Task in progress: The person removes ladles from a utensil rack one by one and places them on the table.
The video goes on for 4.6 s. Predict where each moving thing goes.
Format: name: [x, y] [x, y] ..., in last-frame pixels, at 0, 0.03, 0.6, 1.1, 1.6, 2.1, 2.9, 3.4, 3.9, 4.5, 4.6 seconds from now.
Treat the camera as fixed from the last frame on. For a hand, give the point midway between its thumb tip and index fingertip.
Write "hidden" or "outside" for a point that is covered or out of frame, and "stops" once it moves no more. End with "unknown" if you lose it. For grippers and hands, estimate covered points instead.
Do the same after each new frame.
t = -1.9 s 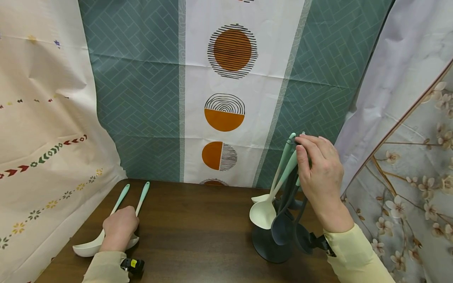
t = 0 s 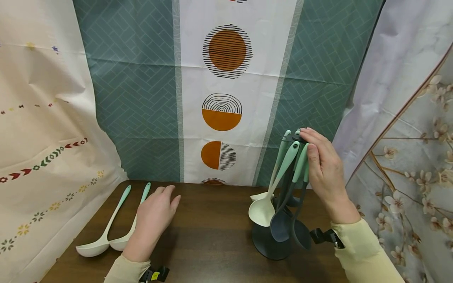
left hand: [173, 194] [174, 194] [191, 192] [208, 191] [227, 191] [241, 193] [259, 194] [266, 194] [270, 194] stops

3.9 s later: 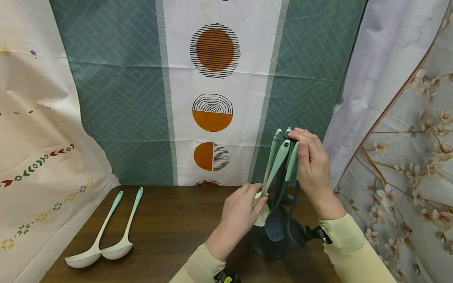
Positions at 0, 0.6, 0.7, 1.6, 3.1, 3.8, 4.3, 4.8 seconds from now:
white ladle with mint handle: [265, 190] [265, 189] [265, 189] [265, 189] [263, 189] [263, 189] [257, 189] [247, 191]
left hand: [263, 194] [265, 194] [266, 195] [265, 196] [262, 196] [261, 198] [255, 197] [246, 199]

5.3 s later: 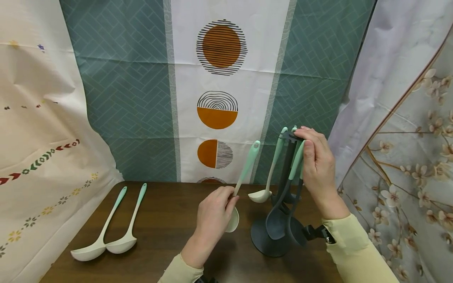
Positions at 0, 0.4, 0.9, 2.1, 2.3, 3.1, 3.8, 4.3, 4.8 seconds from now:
white ladle with mint handle: [237, 189] [223, 189] [208, 190] [180, 196] [178, 197] [165, 204] [160, 207] [158, 209] [157, 210]
left hand: [236, 197] [221, 199] [206, 200] [177, 206] [174, 206] [161, 211] [155, 214] [152, 216] [152, 217]

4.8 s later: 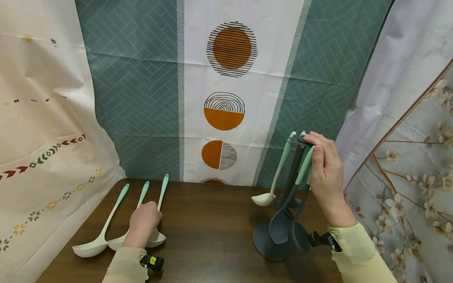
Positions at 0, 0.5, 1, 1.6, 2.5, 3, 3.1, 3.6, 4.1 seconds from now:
dark gray ladle with mint handle: [291, 194] [291, 194] [291, 194] [291, 194] [290, 200] [286, 200] [285, 200] [278, 196] [278, 195]
left hand: [154, 216] [154, 216] [155, 217] [155, 217] [154, 210] [156, 208] [156, 208] [157, 207] [163, 201]
right hand: [309, 140] [309, 140] [309, 141] [309, 140] [308, 144] [303, 146] [302, 145] [294, 142] [308, 142]

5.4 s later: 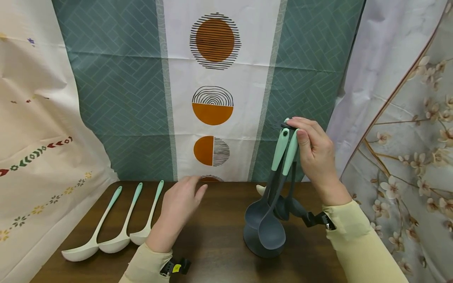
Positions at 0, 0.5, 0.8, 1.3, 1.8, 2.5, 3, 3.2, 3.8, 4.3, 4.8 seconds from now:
left hand: [202, 184] [226, 184] [240, 186] [253, 186] [264, 191] [266, 194] [266, 197] [266, 197] [264, 195] [260, 193] [258, 193]

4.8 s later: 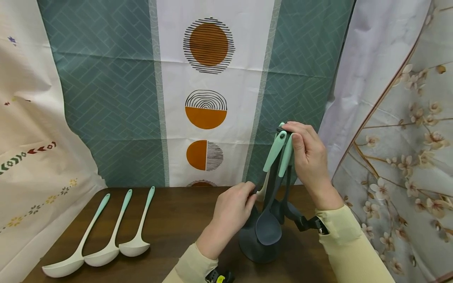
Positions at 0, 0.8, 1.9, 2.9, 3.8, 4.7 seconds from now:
dark gray ladle with mint handle: [260, 183] [257, 183] [248, 187] [222, 187] [200, 190] [184, 196]
left hand: [254, 197] [252, 196] [242, 199] [216, 204] [193, 211] [178, 214]

